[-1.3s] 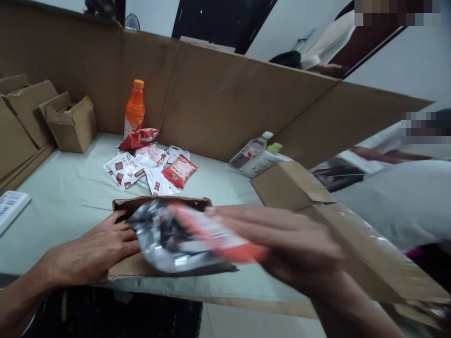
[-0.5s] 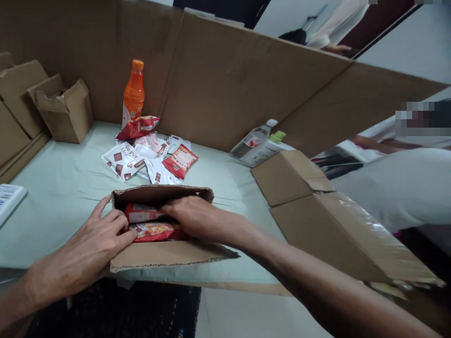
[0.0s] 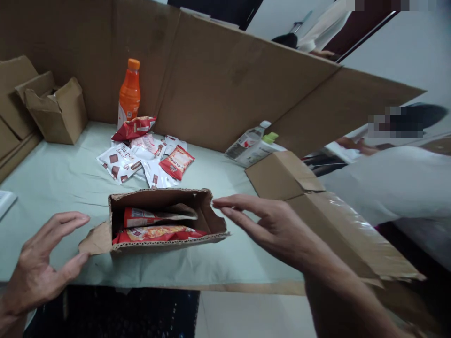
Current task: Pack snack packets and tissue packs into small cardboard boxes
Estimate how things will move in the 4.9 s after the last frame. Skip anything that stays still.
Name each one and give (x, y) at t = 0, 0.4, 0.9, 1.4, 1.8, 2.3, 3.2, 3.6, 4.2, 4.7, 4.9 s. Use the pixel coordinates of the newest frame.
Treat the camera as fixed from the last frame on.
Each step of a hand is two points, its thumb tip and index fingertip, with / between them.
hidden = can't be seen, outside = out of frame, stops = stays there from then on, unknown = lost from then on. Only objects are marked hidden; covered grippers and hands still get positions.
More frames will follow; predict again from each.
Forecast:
small taped cardboard box: (166, 223) (166, 225) (166, 223) (157, 221) (156, 223) (255, 181) (257, 168) stops
small cardboard box with notched flaps: (56, 112) (56, 112) (56, 112) (56, 112) (56, 112) (56, 112) (56, 112) (56, 112) (60, 115) (54, 130) (46, 163)
red snack packet: (177, 162) (177, 162) (177, 162) (177, 162) (177, 162) (177, 162) (175, 162) (168, 158) stops
left hand: (84, 244)/(92, 222) (101, 243)/(97, 212) (123, 231)/(129, 207) (126, 229)/(137, 216) (123, 229)/(132, 210) (142, 214)/(143, 206) (139, 222)/(144, 213) (141, 226)/(144, 214) (69, 125)/(51, 98) (36, 116)/(31, 118) (3, 159)/outside
right hand: (221, 209)/(206, 208) (198, 213)/(181, 205) (211, 194)/(195, 186) (192, 265)/(174, 220) (184, 255)/(163, 214) (261, 186)/(274, 171) (180, 169)/(184, 162) (167, 175)/(172, 166) (168, 177)/(169, 172) stops

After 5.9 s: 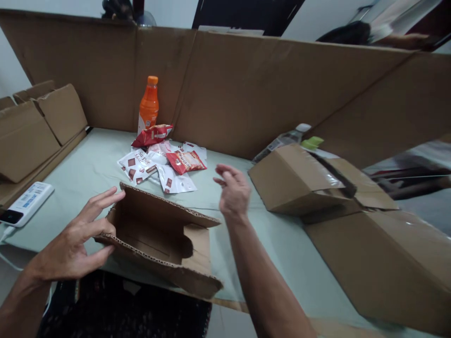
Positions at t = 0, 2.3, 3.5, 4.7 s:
small cardboard box with notched flaps: (161, 239) (163, 214) (170, 224) (180, 221)
dark red snack bag: (152, 135) (152, 110) (174, 230) (167, 234)
left hand: (107, 237)/(111, 247) (125, 236)/(134, 242) (119, 236)/(131, 241) (138, 234)/(151, 237)
right hand: (226, 173)/(217, 167) (167, 112)/(162, 114) (188, 218)/(188, 228) (171, 192)/(163, 176)

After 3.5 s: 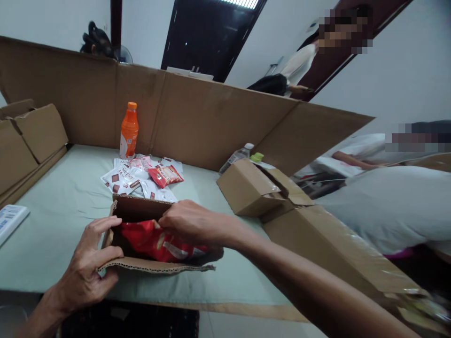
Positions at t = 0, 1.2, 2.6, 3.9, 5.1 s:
small cardboard box with notched flaps: (159, 237) (169, 238) (159, 238) (159, 236) (163, 235)
white packet with brown squares: (162, 193) (154, 195) (145, 230) (143, 237) (157, 240)
left hand: (109, 255)/(122, 259) (128, 251)/(141, 253) (122, 268)/(141, 257) (120, 259)/(131, 248) (133, 262)/(140, 257)
right hand: (174, 229)/(174, 239) (157, 206)/(148, 191) (156, 226)/(150, 228) (160, 244)/(153, 250) (128, 182)/(131, 178)

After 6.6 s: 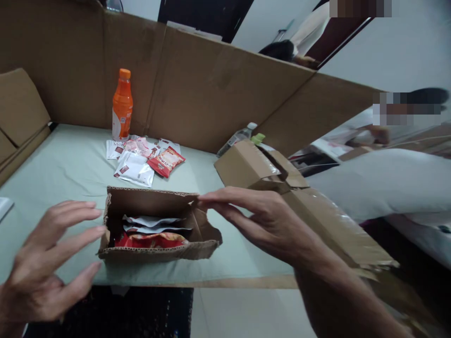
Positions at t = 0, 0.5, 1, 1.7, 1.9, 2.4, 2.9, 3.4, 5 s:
small cardboard box with notched flaps: (159, 225) (162, 225) (156, 227) (161, 227) (156, 228) (150, 223) (258, 227) (284, 216) (284, 222)
small cardboard box with torn edges: (5, 146) (5, 146) hidden hidden hidden hidden hidden hidden (138, 217)
left hand: (92, 252)/(111, 234) (112, 257)/(121, 239) (112, 249)/(130, 212) (120, 227)/(116, 195) (119, 229)/(131, 216) (116, 225)/(128, 213) (138, 228)/(142, 210) (128, 232)/(132, 220) (89, 226)/(103, 230)
right hand: (210, 204)/(190, 204) (216, 202)/(204, 203) (212, 227)/(196, 220) (206, 224)/(204, 192) (191, 256)/(178, 222) (169, 250)/(152, 208) (273, 242)/(282, 217) (302, 223)/(335, 216) (182, 195)/(169, 190)

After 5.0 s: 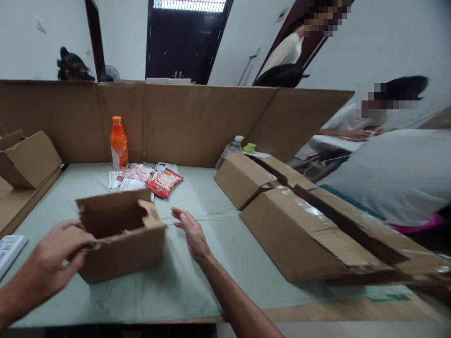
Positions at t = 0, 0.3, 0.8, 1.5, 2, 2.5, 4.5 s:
small cardboard box with torn edges: (121, 235) (147, 238) (143, 233) (144, 234) (145, 243) (155, 250) hidden
red snack packet: (164, 182) (164, 182) (164, 182) (219, 150) (145, 246) (151, 257) (167, 266)
white packet with brown squares: (134, 186) (134, 186) (134, 186) (134, 186) (134, 186) (134, 186) (156, 237)
left hand: (87, 249)/(99, 252) (102, 260)/(118, 256) (98, 259)/(110, 255) (100, 257)/(111, 257) (99, 258)/(111, 266) (126, 275)/(129, 275) unknown
right hand: (178, 215)/(168, 211) (184, 225)/(169, 224) (179, 203)/(173, 189) (215, 169)/(219, 171) (159, 237)/(160, 246) (151, 246)/(141, 254) (186, 238)/(178, 247)

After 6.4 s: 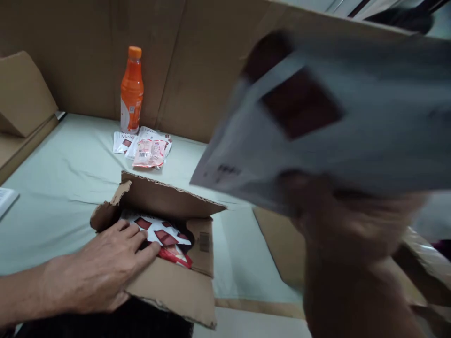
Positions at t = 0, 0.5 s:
white packet with brown squares: (317, 122) (148, 229)
left hand: (128, 288)/(157, 250) (115, 281)/(145, 259)
right hand: (270, 170)/(280, 163) (157, 234)/(146, 229)

